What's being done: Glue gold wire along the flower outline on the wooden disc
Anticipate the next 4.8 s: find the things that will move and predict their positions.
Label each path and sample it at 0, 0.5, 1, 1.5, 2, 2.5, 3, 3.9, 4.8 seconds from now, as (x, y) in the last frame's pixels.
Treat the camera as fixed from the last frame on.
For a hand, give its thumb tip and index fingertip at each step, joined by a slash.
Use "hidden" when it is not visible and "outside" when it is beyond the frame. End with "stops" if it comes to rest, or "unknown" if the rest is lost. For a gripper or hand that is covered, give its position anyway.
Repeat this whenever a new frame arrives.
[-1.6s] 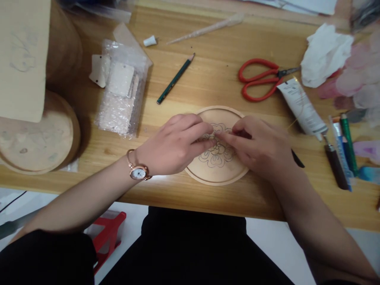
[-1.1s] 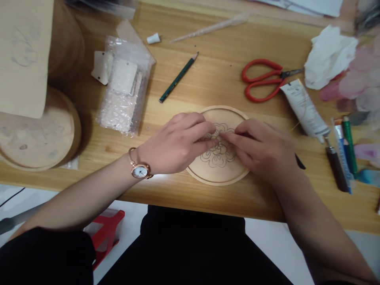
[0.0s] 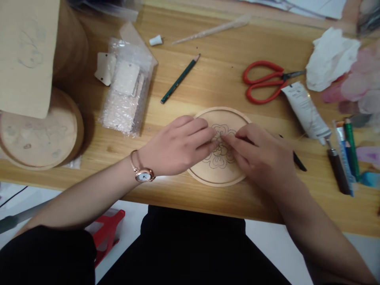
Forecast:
left hand: (213, 149)/(216, 143) (216, 145)/(211, 141) (216, 142)/(207, 139) (218, 143)/(208, 139) (216, 142)/(207, 140) (216, 141)/(207, 141) (216, 139)/(207, 138) (217, 140)/(206, 138) (216, 142)/(212, 137)

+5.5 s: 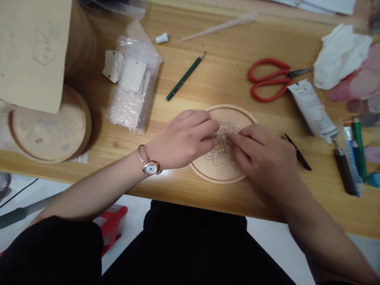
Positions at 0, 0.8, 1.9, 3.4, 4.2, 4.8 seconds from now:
thin gold wire: (224, 135) (225, 135) (227, 136) (226, 142) stops
left hand: (221, 138)/(216, 135) (219, 142)/(220, 137) (215, 143)/(220, 139) (213, 152)/(216, 148) (217, 152)/(215, 149) (218, 158)/(217, 154)
right hand: (233, 141)/(227, 135) (233, 141)/(226, 135) (235, 144)/(228, 137) (235, 157)/(225, 140) (230, 158)/(225, 140) (234, 156)/(224, 141)

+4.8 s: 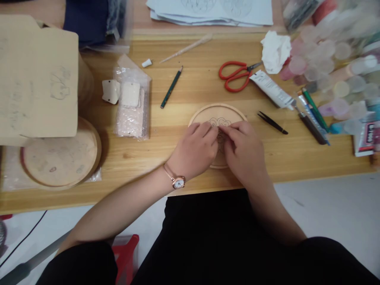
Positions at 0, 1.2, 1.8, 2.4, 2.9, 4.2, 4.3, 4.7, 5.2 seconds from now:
right hand: (228, 137)/(216, 129) (227, 138)/(217, 131) (226, 139)/(215, 135) (223, 135)/(217, 132) (225, 135)/(217, 130) (229, 134)/(220, 134) (228, 132)/(220, 133) (226, 127)/(218, 129) (229, 128)/(221, 127)

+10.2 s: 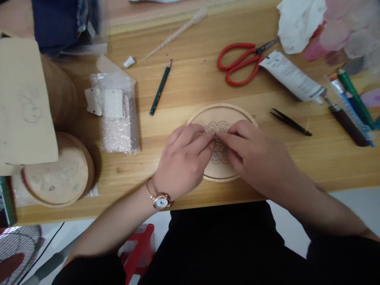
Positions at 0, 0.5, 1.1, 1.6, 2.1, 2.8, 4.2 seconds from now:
thin gold wire: (216, 134) (215, 133) (216, 135) (217, 137) (226, 144) (227, 145) (231, 143)
left hand: (213, 150)/(216, 143) (212, 147)/(215, 144) (207, 152)/(217, 145) (209, 149)/(218, 146) (230, 163)/(230, 153) (236, 166)/(234, 155) (228, 165)/(232, 144)
right hand: (226, 141)/(218, 142) (227, 142)/(217, 142) (229, 144)/(215, 140) (236, 145)/(219, 142) (241, 147)/(223, 148) (241, 147)/(225, 147) (245, 145)/(231, 146)

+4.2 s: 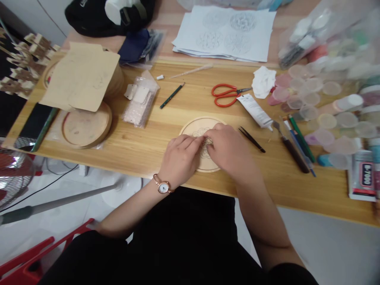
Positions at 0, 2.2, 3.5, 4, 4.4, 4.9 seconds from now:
red-handled scissors: hidden (229, 129) (212, 135) (211, 136) (208, 120) (203, 101)
left hand: (196, 148)/(204, 137) (190, 156)/(195, 142) (189, 151)/(195, 142) (190, 152)/(194, 139) stops
right hand: (212, 140)/(205, 142) (224, 142)/(231, 145) (222, 137)/(223, 146) (222, 137)/(221, 145) unknown

